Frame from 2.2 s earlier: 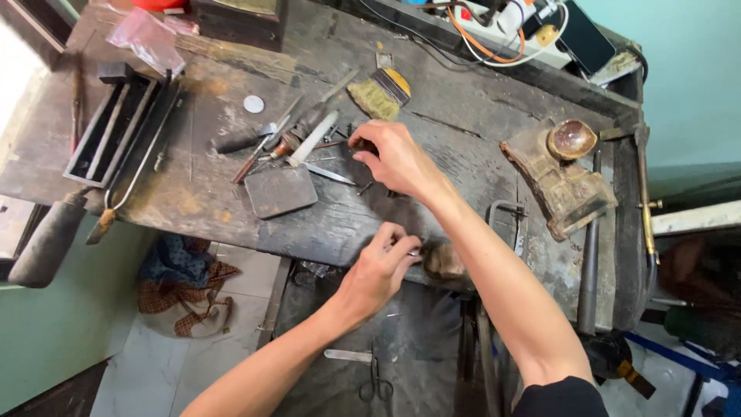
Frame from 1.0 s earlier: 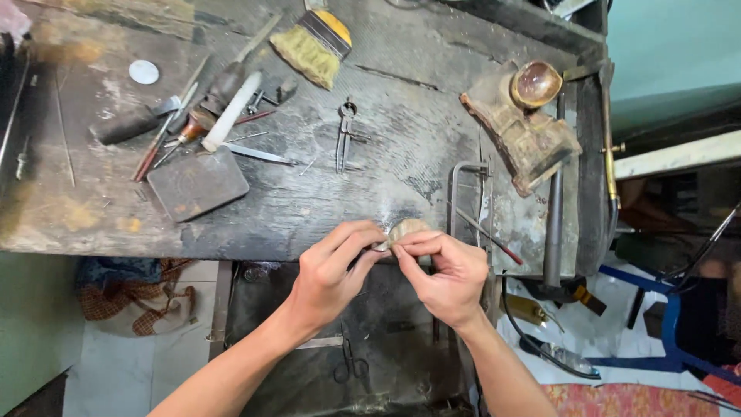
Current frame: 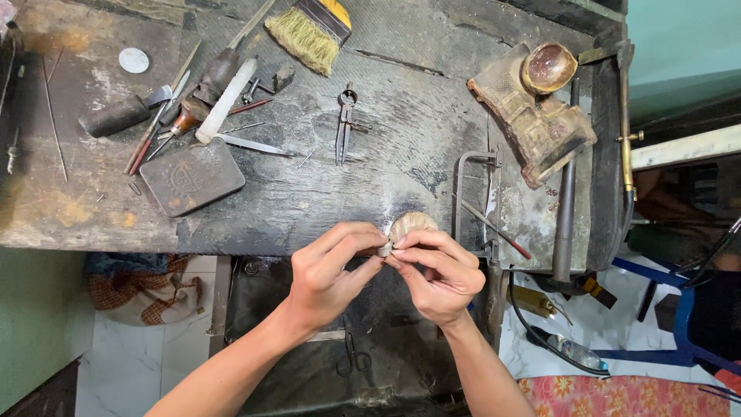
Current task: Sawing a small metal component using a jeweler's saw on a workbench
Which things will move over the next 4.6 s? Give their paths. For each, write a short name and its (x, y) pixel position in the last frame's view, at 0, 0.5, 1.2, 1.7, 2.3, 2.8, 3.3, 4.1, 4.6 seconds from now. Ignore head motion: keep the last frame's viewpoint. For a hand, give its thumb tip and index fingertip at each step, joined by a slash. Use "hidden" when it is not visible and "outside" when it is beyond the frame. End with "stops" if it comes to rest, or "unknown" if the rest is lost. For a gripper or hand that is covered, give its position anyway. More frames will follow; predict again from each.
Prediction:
left hand: (381, 248)/(383, 247) (384, 247)/(385, 246) (391, 248)/(387, 246) (397, 254)/(393, 260) (398, 256)/(399, 259) (397, 256)/(396, 257) (396, 258)/(395, 255) (396, 253)/(388, 251) (396, 250)/(389, 252)
right hand: (390, 254)/(396, 256) (387, 255)/(396, 253) (389, 255)/(400, 250) (398, 260)/(398, 255) (399, 264)/(401, 257) (398, 263)/(400, 258) (399, 261)/(401, 255) (392, 264)/(398, 249) (391, 259)/(406, 244)

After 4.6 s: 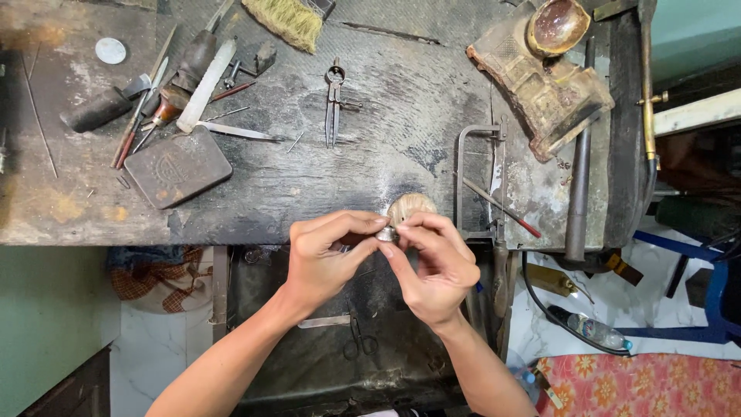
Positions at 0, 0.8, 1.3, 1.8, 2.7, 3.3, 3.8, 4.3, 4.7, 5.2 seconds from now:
small silver metal ring: (387, 234) (364, 214) (351, 202) (362, 204) (362, 204) (371, 205) (392, 206) stops
jeweler's saw: (474, 185) (474, 185) (475, 189) (483, 195) (391, 252) (462, 232) (412, 224) (387, 220) (387, 216) (391, 228)
white wax stick: (207, 85) (207, 85) (207, 85) (207, 85) (349, 236) (243, 108) stops
left hand: (389, 233)/(381, 236) (338, 201)/(331, 196) (348, 214)/(353, 177) (233, 143)/(214, 118) (329, 251)/(348, 232) (368, 218)/(374, 199) (392, 210)/(391, 200) (390, 214)/(389, 207) (387, 212)/(389, 210) (384, 207)/(389, 202)
right hand: (384, 242)/(399, 226) (287, 122)/(280, 114) (496, 246)/(506, 228) (501, 260)/(514, 241) (392, 323)/(400, 298) (440, 309)/(449, 275) (422, 301)/(425, 274) (410, 284)/(415, 260) (407, 281)/(413, 258) (413, 294)/(415, 273)

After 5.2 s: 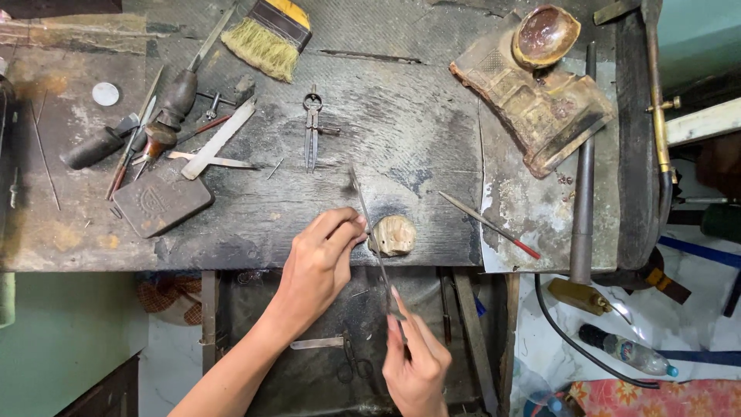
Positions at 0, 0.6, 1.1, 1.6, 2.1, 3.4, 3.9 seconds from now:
jeweler's saw: (376, 249) (367, 216) (375, 256) (372, 234) (368, 228) (375, 242) (370, 232)
right hand: (390, 321)/(393, 298) (383, 297)/(385, 274) (392, 336)/(395, 305) (385, 309)/(388, 286) (385, 310)/(387, 281) (388, 321)/(389, 295) (385, 312)/(387, 285)

